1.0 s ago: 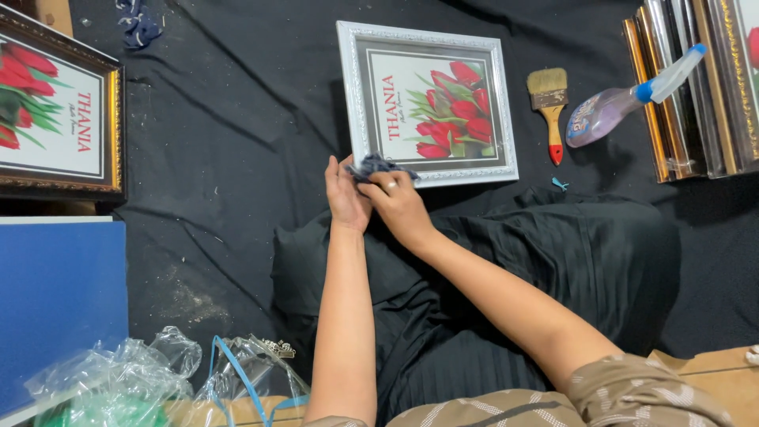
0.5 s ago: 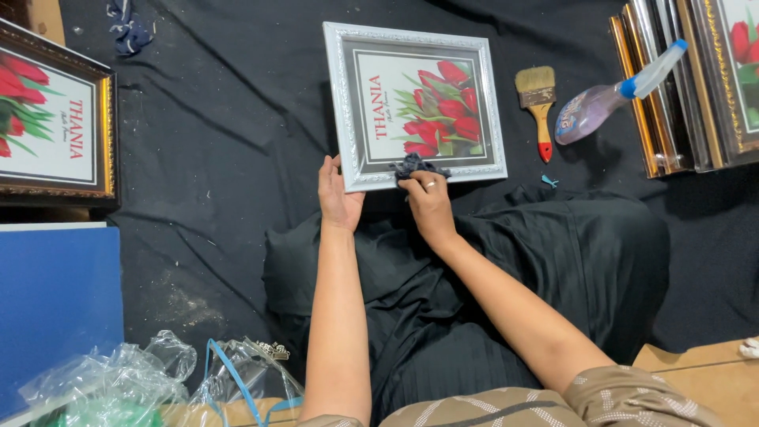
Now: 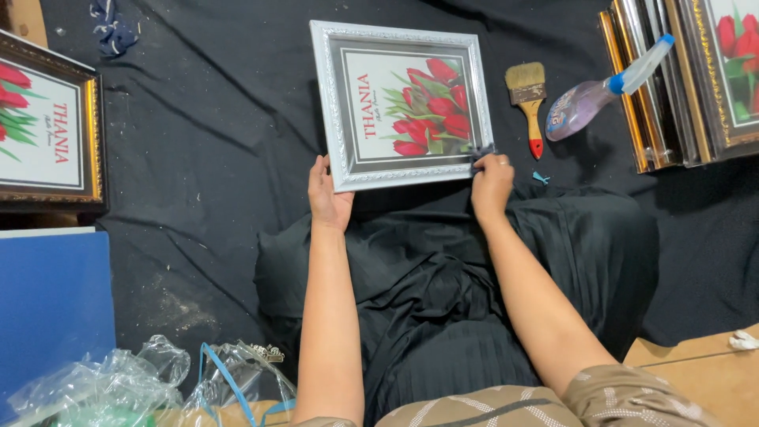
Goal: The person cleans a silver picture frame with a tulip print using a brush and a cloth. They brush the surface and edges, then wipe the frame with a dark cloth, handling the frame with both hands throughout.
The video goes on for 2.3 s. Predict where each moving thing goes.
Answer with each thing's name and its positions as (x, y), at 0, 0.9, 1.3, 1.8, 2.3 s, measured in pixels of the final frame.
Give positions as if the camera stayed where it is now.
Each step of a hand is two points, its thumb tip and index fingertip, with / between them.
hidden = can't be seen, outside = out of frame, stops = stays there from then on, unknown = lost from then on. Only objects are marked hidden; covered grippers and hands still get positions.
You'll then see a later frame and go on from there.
silver picture frame with tulip print: (403, 104) (403, 100) (398, 99) (389, 95) (388, 93)
dark blue wiping cloth: (484, 154) (398, 168) (339, 151) (338, 154) (342, 144)
left hand: (319, 155)/(332, 156) (321, 152)/(331, 152) (313, 141)/(331, 141) (283, 146)/(330, 127) (281, 143)/(327, 128)
right hand: (486, 173)/(480, 168) (400, 193)/(390, 182) (348, 178)/(333, 169) (349, 177)/(336, 169) (354, 167)/(336, 161)

